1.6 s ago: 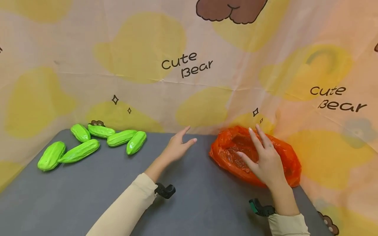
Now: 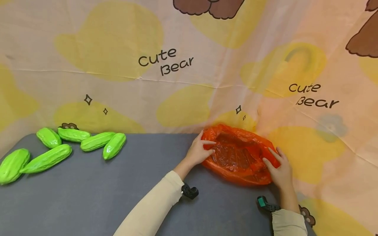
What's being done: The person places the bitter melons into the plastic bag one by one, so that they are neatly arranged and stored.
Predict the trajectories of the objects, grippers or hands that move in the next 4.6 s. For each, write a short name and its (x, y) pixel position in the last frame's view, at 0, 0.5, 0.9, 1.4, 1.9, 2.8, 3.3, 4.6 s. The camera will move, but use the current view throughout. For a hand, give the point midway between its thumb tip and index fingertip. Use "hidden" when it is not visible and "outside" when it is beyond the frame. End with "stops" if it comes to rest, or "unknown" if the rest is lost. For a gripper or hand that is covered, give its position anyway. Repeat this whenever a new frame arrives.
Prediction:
orange plastic bag: (239, 155) (232, 156) (226, 156) (213, 154) (210, 155) (199, 155) (197, 156) (186, 156)
left hand: (213, 147) (202, 144) (199, 147) (184, 146) (183, 147) (170, 149) (168, 149) (156, 147)
right hand: (265, 154) (258, 154) (255, 153) (241, 152) (235, 157) (225, 160) (225, 160) (213, 159)

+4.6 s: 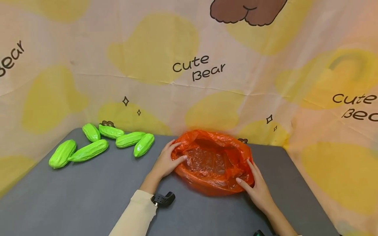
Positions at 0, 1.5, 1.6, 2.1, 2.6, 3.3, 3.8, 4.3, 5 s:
left hand: (182, 150) (172, 142) (170, 140) (154, 134) (148, 134) (148, 138) (148, 140) stops

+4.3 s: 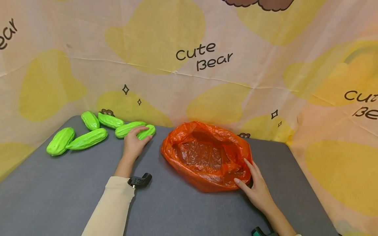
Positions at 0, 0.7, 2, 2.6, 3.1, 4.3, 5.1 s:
green bitter melon: (145, 134) (146, 134) (159, 126) (165, 128) (165, 127) (169, 127) (174, 130)
left hand: (147, 132) (148, 133) (159, 121) (165, 123) (165, 123) (169, 123) (172, 125)

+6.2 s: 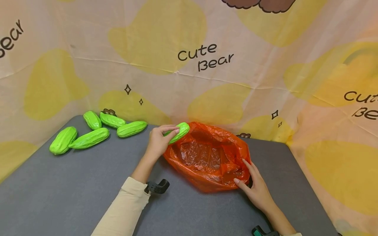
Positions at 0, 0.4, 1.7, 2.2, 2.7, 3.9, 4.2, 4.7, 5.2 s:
green bitter melon: (177, 133) (179, 137) (179, 143) (180, 144) stops
left hand: (177, 129) (178, 133) (180, 141) (180, 146) stops

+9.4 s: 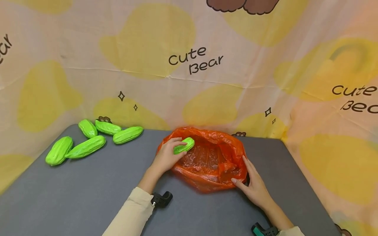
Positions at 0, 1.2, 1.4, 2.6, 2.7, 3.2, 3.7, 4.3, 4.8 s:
left hand: (184, 149) (161, 129) (155, 127) (132, 129) (131, 129) (130, 130) (132, 133) (133, 134) (135, 135)

